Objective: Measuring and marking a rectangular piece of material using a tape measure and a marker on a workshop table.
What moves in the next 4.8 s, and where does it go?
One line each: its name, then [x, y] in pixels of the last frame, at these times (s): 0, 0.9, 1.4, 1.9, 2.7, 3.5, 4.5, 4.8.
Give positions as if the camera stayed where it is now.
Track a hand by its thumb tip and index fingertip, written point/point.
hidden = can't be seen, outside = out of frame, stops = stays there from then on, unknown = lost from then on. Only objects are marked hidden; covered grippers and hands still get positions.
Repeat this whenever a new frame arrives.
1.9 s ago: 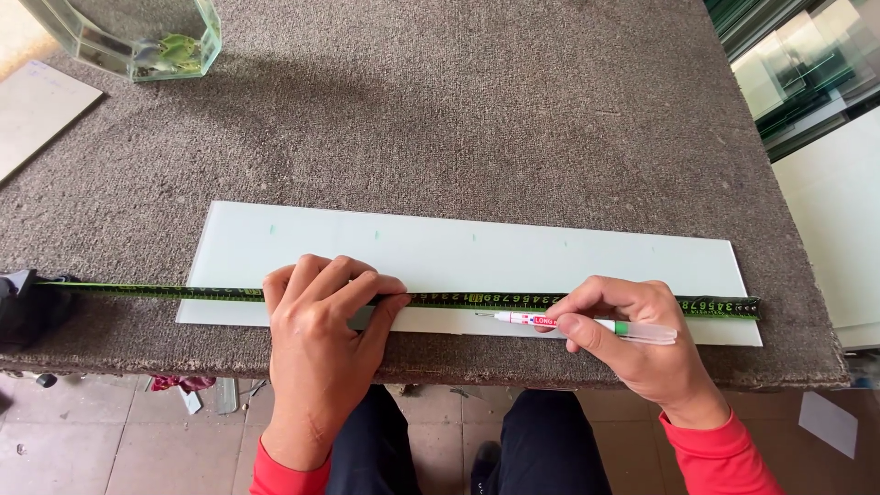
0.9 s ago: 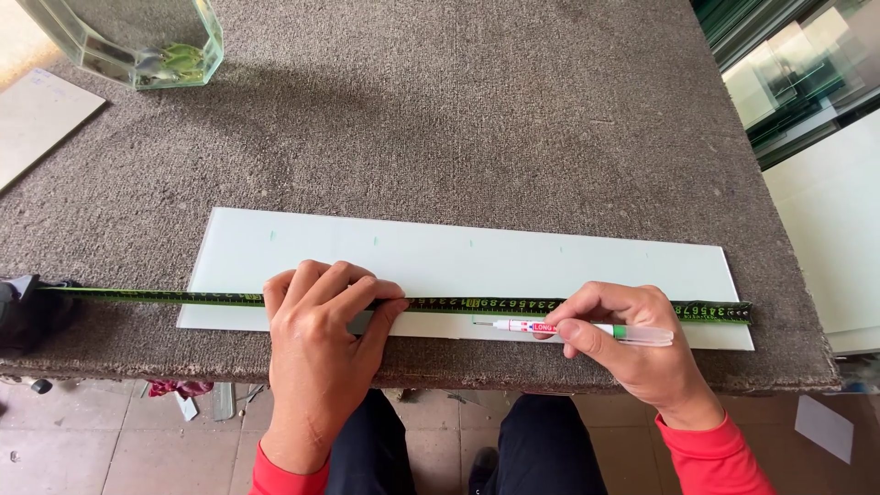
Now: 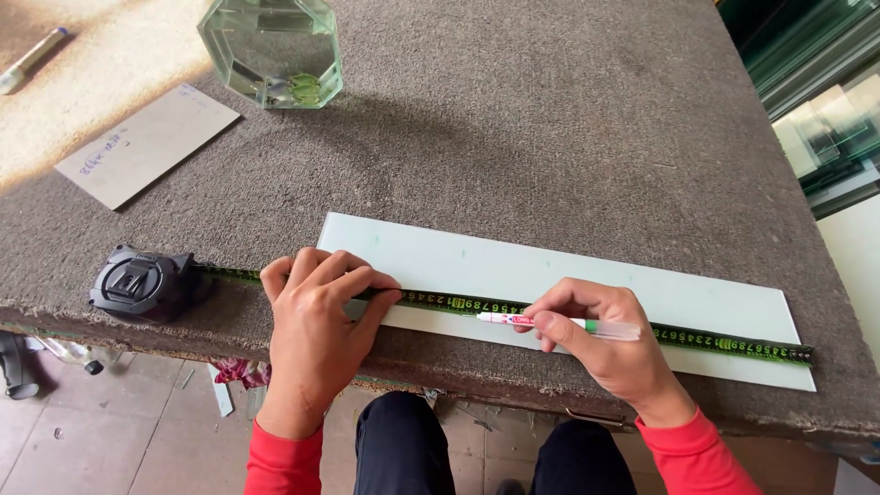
black tape measure with green-numbered blade: [144, 286] [150, 268] [150, 266] [103, 286] [61, 264] [42, 263] [26, 271] [41, 295]
white marker pen with red label and green band: [558, 325] [554, 327] [556, 328] [540, 306] [462, 309] [454, 308] [461, 306] [527, 373]
left hand: [397, 295]/[390, 295] [394, 281]/[392, 291] [395, 282]/[393, 290] [318, 276]/[308, 285] [310, 264]/[301, 279] [307, 262]/[299, 277] [307, 264]/[297, 279] [312, 274]/[307, 281]
right hand: [533, 317]/[525, 319] [531, 322]/[527, 329] [534, 322]/[528, 330] [518, 297]/[511, 311] [439, 303]/[437, 310] [431, 307]/[428, 307] [441, 303]/[437, 306] [519, 369]/[501, 369]

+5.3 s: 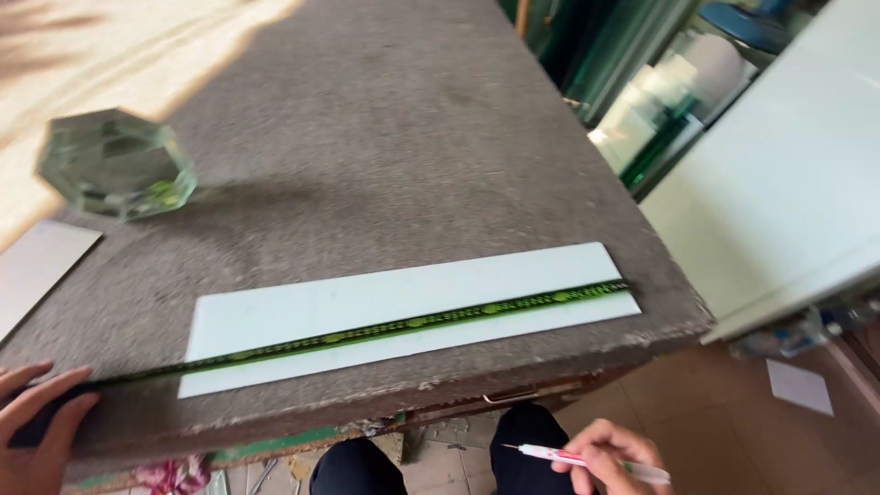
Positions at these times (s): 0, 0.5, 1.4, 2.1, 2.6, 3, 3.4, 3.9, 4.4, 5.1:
black tape measure with green-numbered blade: [34, 417] [145, 362] [208, 348] [125, 362] [104, 360] [151, 359] [231, 357] [437, 302] [457, 296] [473, 292]
white marker pen with red label and green band: [591, 462] [592, 489] [643, 491] [653, 492] [664, 481] [748, 407] [707, 257] [697, 256] [686, 264] [684, 266]
left hand: [90, 391]/[83, 372] [172, 354]/[168, 328] [234, 336]/[223, 337] [164, 347]/[156, 354] [144, 347]/[140, 349] unknown
right hand: [579, 445]/[567, 464] [582, 477]/[560, 484] [636, 477]/[617, 488] [646, 477]/[625, 490] [658, 467]/[634, 480] [746, 396]/[717, 401] [717, 233]/[686, 260] [688, 241]/[669, 264] [662, 260]/[669, 271] [660, 262]/[670, 273]

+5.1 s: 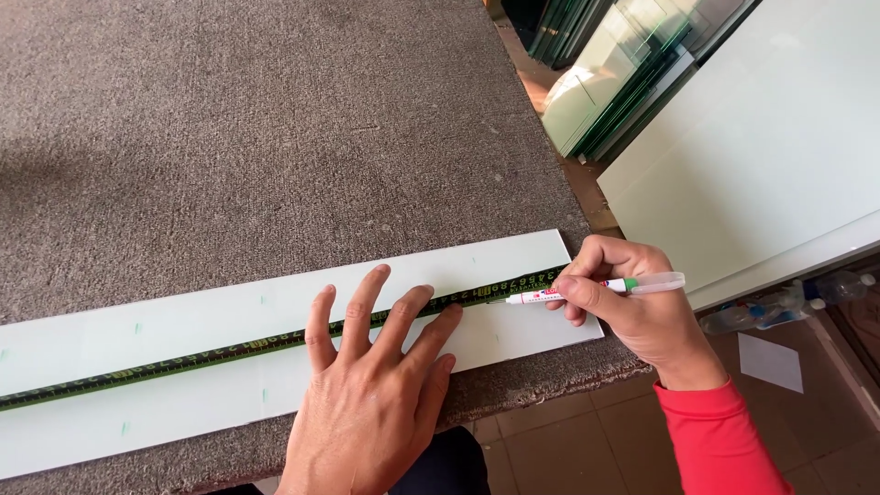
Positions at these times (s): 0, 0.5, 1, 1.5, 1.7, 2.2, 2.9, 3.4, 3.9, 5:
black tape measure with green-numbered blade: [220, 355] [220, 355] [215, 356] [134, 388] [4, 429] outside outside outside outside [16, 398]
white marker pen with red label and green band: [595, 289] [594, 290] [594, 291] [610, 284] [632, 291] [529, 310] [529, 308] [492, 321] [488, 313] [485, 315]
left hand: [444, 358]/[454, 313] [443, 359]/[454, 315] [441, 359]/[453, 315] [441, 373]/[438, 323] [319, 401]/[312, 357] outside outside [341, 437]/[338, 354] [323, 439]/[329, 345] [320, 410]/[328, 347]
right hand: [560, 282]/[576, 298] [558, 284]/[572, 299] [558, 285]/[570, 301] [583, 273]/[592, 290] [610, 279]/[617, 293] [510, 302]/[500, 313] [515, 286]/[501, 310] [468, 317]/[477, 328] [462, 311]/[474, 324] [461, 310]/[476, 325]

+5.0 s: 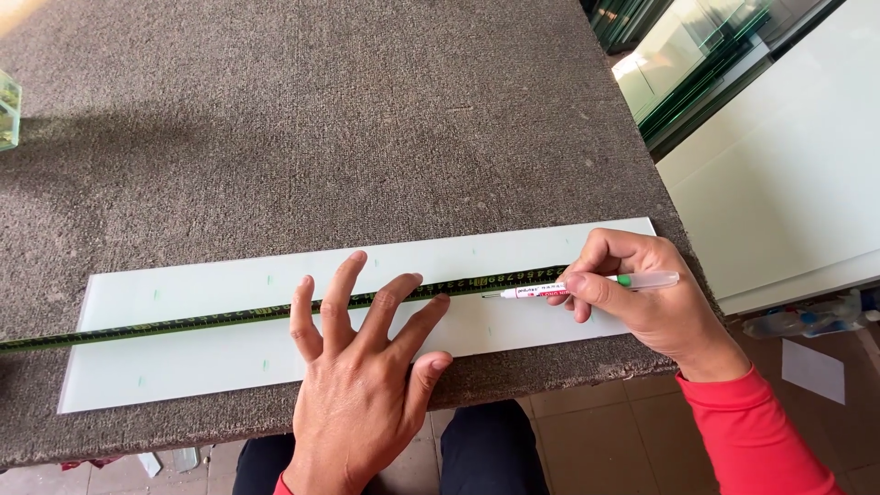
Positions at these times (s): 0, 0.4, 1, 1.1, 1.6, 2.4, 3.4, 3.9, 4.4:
black tape measure with green-numbered blade: [206, 320] [206, 321] [176, 328] [151, 340] outside outside outside outside outside
white marker pen with red label and green band: [588, 286] [587, 286] [595, 284] [595, 284] [501, 296] [469, 293] [472, 294] [478, 286] [350, 314]
left hand: [448, 355]/[444, 303] [447, 354]/[442, 305] [447, 356]/[442, 307] [443, 363]/[438, 308] [309, 371]/[298, 305] [303, 364]/[296, 302] [300, 361]/[295, 301] [142, 333]/[123, 309] [135, 334]/[122, 337]
right hand: [566, 280]/[577, 295] [565, 280]/[577, 295] [574, 278]/[585, 293] [577, 276]/[586, 289] [482, 291]/[495, 301] [449, 290]/[471, 304] [451, 290]/[473, 302] [460, 275]/[464, 288] [328, 311]/[333, 309]

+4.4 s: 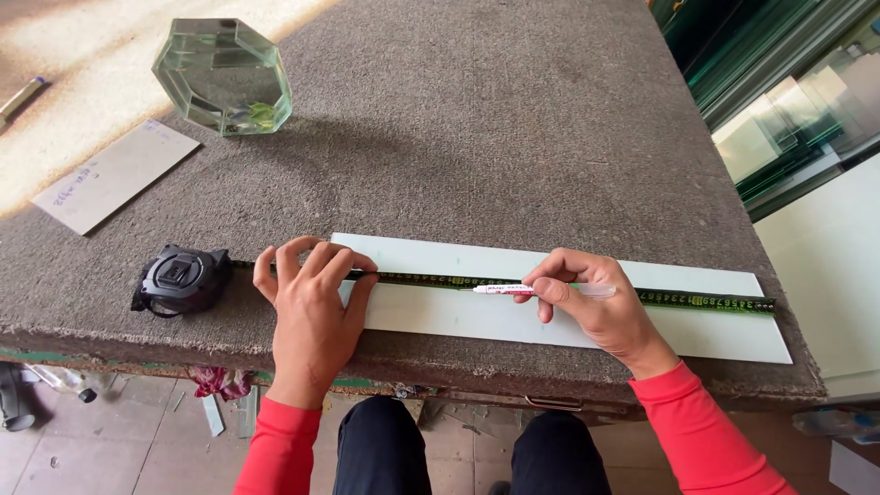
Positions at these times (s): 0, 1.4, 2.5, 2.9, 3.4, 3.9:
black tape measure with green-numbered blade: [183, 281] [176, 280] [164, 283] stops
white marker pen with red label and green band: [543, 290] [537, 292] [535, 284] [450, 279] stops
left hand: [374, 276]/[370, 276] [365, 276]/[367, 276] [314, 274]/[299, 263] [313, 275]/[298, 271] [311, 273]/[293, 273] [311, 271]/[292, 274]
right hand: [531, 284]/[525, 286] [523, 286]/[518, 287] [525, 275]/[516, 278] [438, 276]/[434, 275] stops

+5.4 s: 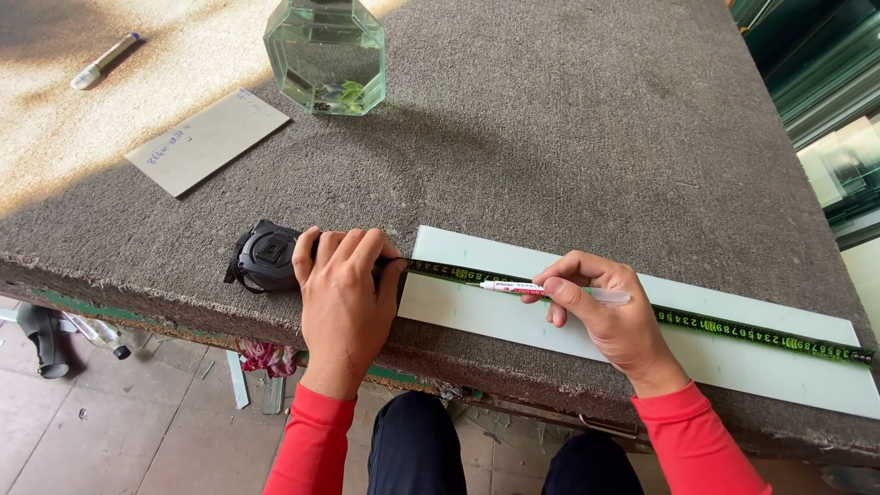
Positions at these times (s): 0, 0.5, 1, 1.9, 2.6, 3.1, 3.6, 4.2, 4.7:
black tape measure with green-numbered blade: [270, 257] [270, 257] [272, 259] [288, 255] [285, 254] [285, 250] stops
white marker pen with red label and green band: [554, 292] [554, 292] [573, 291] [658, 455] [676, 347] [648, 308] stops
left hand: [404, 265]/[389, 264] [405, 264]/[389, 264] [380, 257]/[377, 255] [375, 246]/[372, 245] [377, 252]/[367, 248] stops
right hand: [545, 283]/[535, 283] [547, 283]/[537, 283] [571, 277]/[554, 282] [664, 443]/[642, 451] [680, 335]/[649, 339] [635, 297]/[625, 301] [627, 300]/[619, 299] stops

